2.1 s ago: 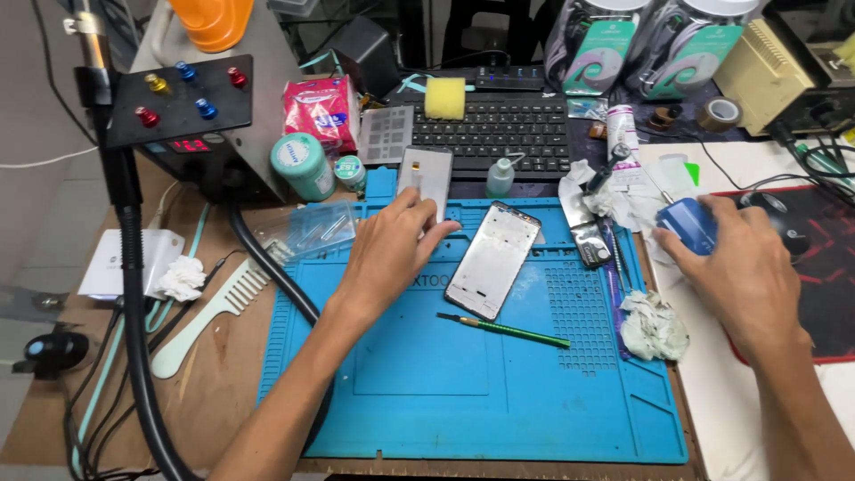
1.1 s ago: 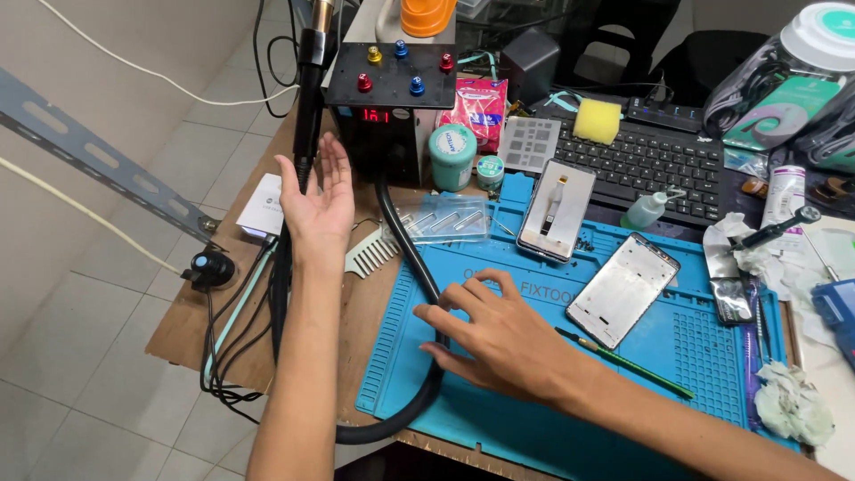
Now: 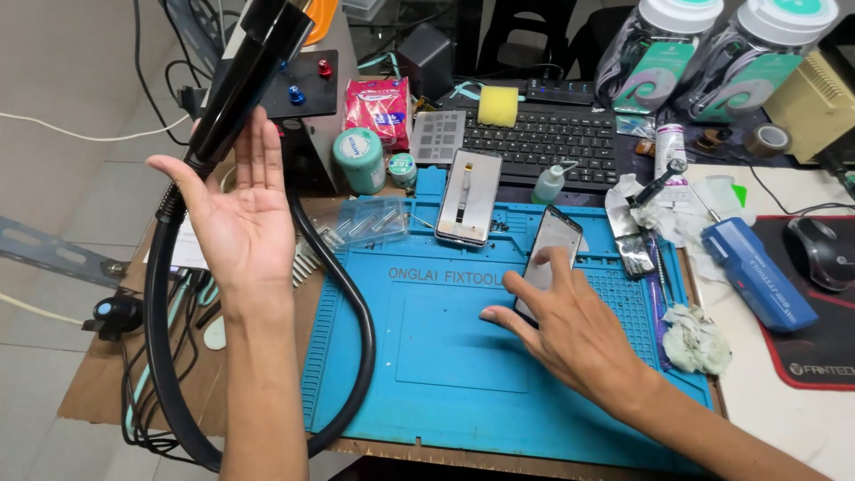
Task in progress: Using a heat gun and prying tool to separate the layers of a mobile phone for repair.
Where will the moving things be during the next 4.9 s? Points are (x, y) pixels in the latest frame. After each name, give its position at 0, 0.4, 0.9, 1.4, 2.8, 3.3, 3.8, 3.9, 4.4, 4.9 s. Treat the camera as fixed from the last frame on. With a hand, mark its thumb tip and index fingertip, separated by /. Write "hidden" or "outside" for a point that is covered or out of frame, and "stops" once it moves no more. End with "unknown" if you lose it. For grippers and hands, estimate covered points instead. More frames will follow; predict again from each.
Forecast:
black hot air gun with hose: (244, 77) (302, 87) (334, 115) (369, 108) (551, 175) (563, 179) (563, 181) (562, 182) (564, 184) (568, 188)
silver phone frame with black rim: (549, 261) (543, 267) (544, 265) (540, 272) (548, 265) (559, 260) (559, 258) (559, 258) (565, 257) (568, 256)
left hand: (155, 164)/(212, 127) (202, 155)/(249, 119) (231, 159)/(276, 115) (260, 154)/(320, 108) (592, 119)/(572, 185) (603, 139)/(582, 200) (604, 142)/(582, 204) (603, 143)/(582, 204) (605, 145)/(584, 205) (610, 151)/(589, 211)
right hand: (487, 316)/(511, 293) (510, 320)/(501, 274) (543, 322)/(522, 275) (573, 305)/(567, 237) (572, 300)/(593, 291) (567, 310)/(590, 302) stops

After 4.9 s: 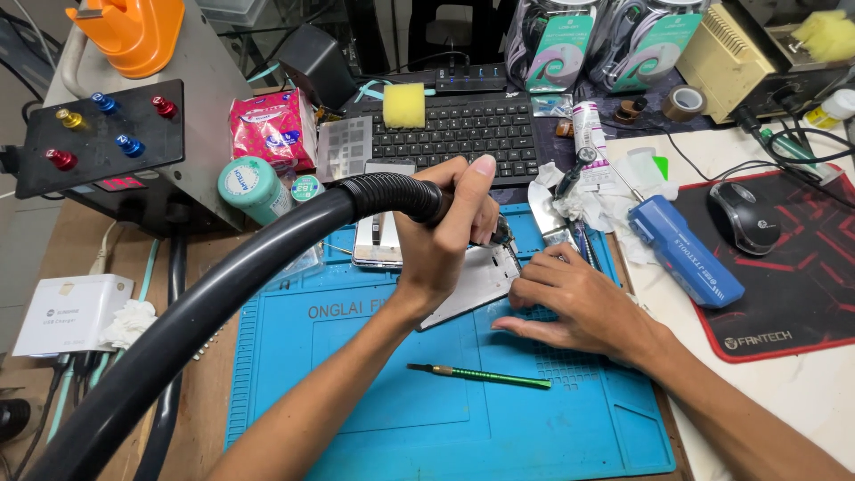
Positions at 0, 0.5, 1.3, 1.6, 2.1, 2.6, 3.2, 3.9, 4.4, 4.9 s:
black hot air gun with hose: (452, 210) (449, 209) (438, 198) (435, 199) (453, 209) (448, 204) (435, 196) (422, 187) (420, 186) (426, 189)
left hand: (491, 161)/(482, 229) (487, 159)/(481, 227) (475, 146)/(467, 216) (476, 144)/(467, 217) (496, 161)/(484, 229) (488, 154)/(478, 221) (483, 150)/(465, 219) (474, 143)/(455, 213) stops
right hand: (499, 320)/(516, 308) (499, 322)/(516, 309) (526, 241)/(519, 229) (517, 242)/(512, 234) (548, 228)/(549, 224) (557, 225)/(559, 230) stops

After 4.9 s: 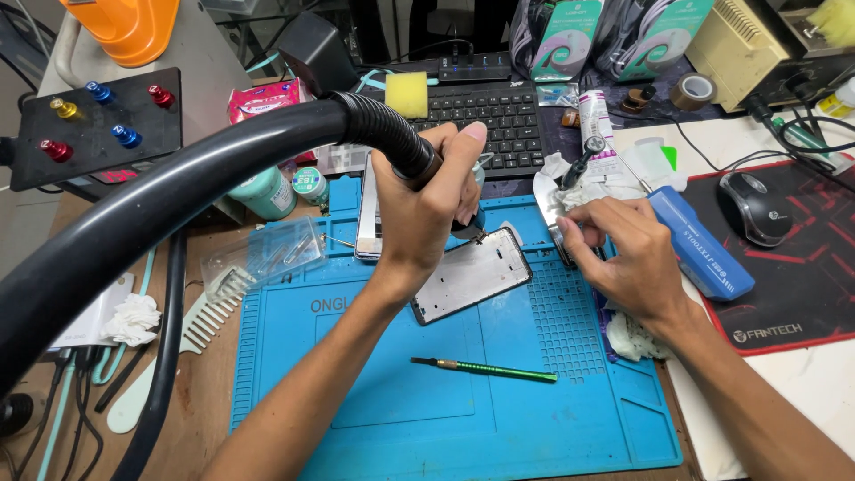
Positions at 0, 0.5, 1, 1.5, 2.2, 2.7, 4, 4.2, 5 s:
black hot air gun with hose: (430, 176) (437, 180) (441, 182) (446, 185) (452, 188) (451, 186) (427, 173) stops
left hand: (481, 128)/(464, 201) (487, 131)/(471, 203) (485, 132)/(473, 203) (490, 136)/(477, 203) (495, 139)/(482, 205) (494, 137)/(481, 203) (481, 131)/(463, 199) stops

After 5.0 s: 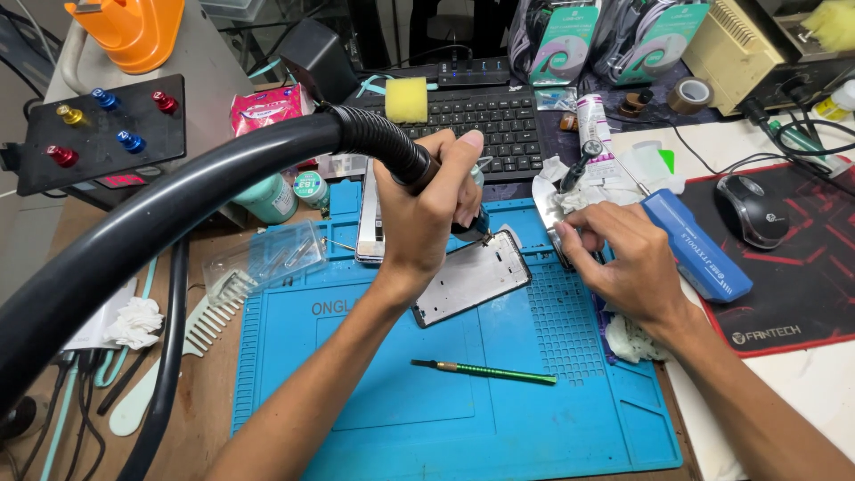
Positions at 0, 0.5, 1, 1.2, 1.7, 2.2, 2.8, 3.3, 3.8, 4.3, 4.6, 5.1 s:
black hot air gun with hose: (432, 180) (437, 185) (444, 191) (445, 191) (456, 194) (446, 189) (436, 185) (427, 179) (432, 181) (435, 182) (440, 185) (446, 187)
left hand: (479, 137)/(464, 206) (477, 135)/(467, 204) (485, 138)/(475, 205) (488, 141)/(478, 208) (495, 147)/(485, 212) (491, 143)/(477, 209) (487, 139)/(469, 207) (480, 137)/(459, 204) (484, 135)/(462, 204) (481, 135)/(468, 202) (484, 137)/(472, 203) (488, 141)/(476, 204)

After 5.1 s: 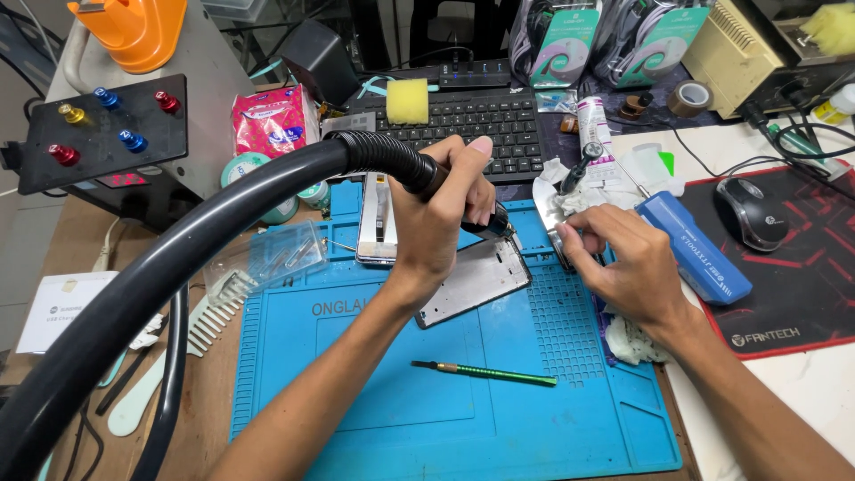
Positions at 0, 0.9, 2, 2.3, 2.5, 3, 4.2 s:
black hot air gun with hose: (448, 188) (448, 190) (431, 179) (431, 178) (433, 179) (444, 185) (452, 190)

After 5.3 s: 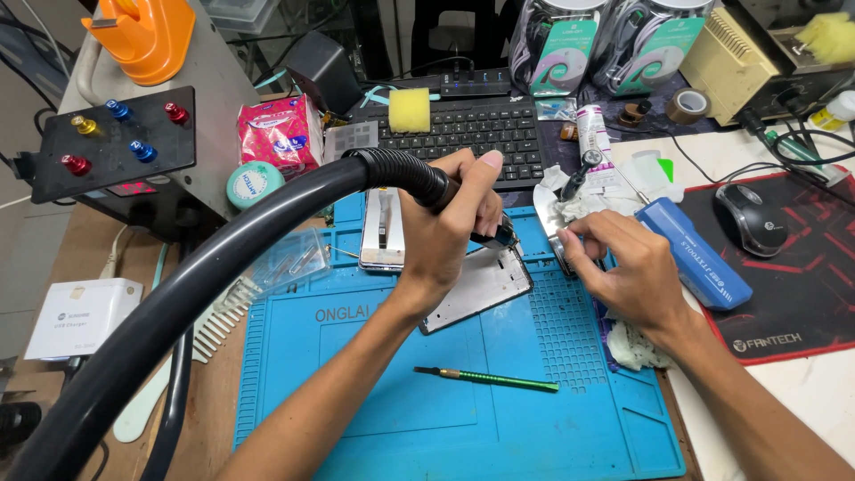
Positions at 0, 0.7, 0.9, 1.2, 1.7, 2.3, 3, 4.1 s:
left hand: (500, 156)/(487, 218) (495, 155)/(482, 219) (494, 153)/(480, 220) (492, 155)/(476, 218) (493, 156)/(473, 220) (494, 158)/(469, 223) (497, 159)/(470, 223) (505, 162)/(495, 225)

